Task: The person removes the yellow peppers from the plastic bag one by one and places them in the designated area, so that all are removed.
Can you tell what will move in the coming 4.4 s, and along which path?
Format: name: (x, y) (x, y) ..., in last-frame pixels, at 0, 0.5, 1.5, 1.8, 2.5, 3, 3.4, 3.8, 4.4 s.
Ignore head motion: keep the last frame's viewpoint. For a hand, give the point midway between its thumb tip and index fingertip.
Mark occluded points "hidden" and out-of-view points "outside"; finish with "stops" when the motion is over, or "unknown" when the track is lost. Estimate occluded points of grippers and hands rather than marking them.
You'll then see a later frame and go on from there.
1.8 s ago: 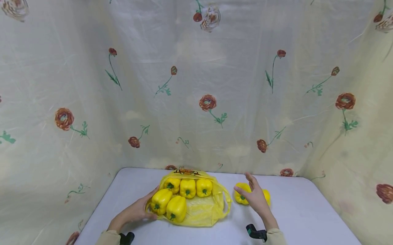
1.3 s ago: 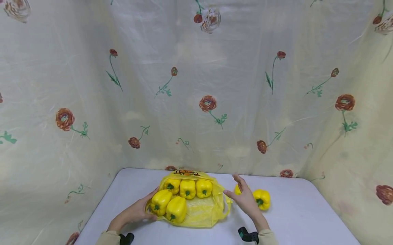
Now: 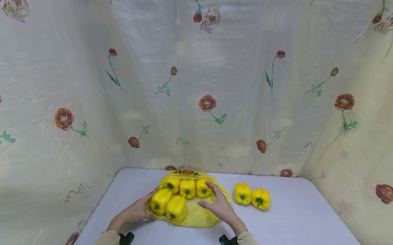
right hand: (205, 186) (195, 189) (181, 196) (181, 198) (182, 199) (182, 199) (183, 199) (184, 197) (186, 196)

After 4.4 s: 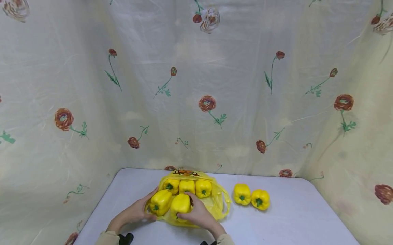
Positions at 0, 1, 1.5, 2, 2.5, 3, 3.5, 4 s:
yellow bell pepper: (181, 206) (199, 195) (213, 190) (229, 186) (246, 185) (258, 186) (264, 187) (274, 191)
right hand: (185, 197) (203, 186) (216, 182) (231, 179) (247, 178) (258, 178) (266, 179) (274, 183)

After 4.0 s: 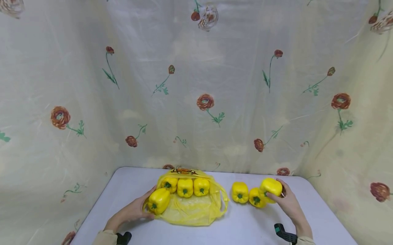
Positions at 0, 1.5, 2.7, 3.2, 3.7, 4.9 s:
yellow bell pepper: (271, 189) (281, 202) hidden (278, 208) stops
right hand: (272, 181) (281, 191) unknown

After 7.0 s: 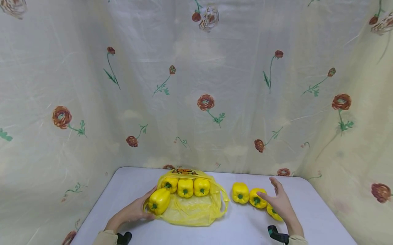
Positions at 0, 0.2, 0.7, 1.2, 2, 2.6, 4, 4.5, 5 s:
right hand: (264, 181) (260, 180) (248, 179) (233, 182) (216, 187) (207, 191) (181, 191) (174, 191) (169, 191)

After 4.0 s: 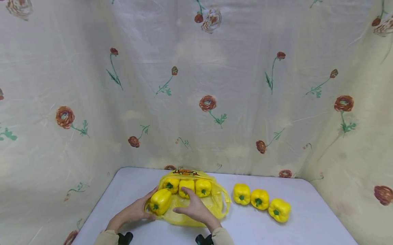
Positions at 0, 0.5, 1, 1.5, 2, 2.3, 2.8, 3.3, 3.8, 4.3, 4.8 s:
yellow bell pepper: (160, 202) (160, 202) (160, 202) (160, 201) (161, 202) (161, 202) (161, 202) (162, 202) (164, 203) (168, 203) (173, 203)
right hand: (183, 192) (175, 192) (171, 192) (171, 192) (171, 192) (170, 193) (171, 193) (172, 194) (174, 194) (177, 194) (181, 194)

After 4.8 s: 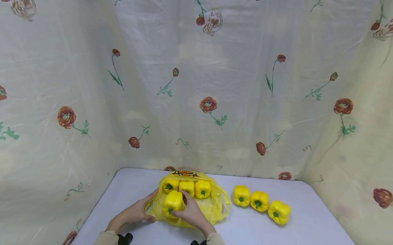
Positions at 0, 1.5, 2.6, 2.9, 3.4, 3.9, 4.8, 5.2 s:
yellow bell pepper: (173, 203) (197, 204) (224, 203) (231, 204) (241, 208) (244, 211) (243, 217) (244, 218)
right hand: (181, 195) (203, 196) (228, 195) (234, 196) (244, 199) (247, 203) (246, 208) (246, 209)

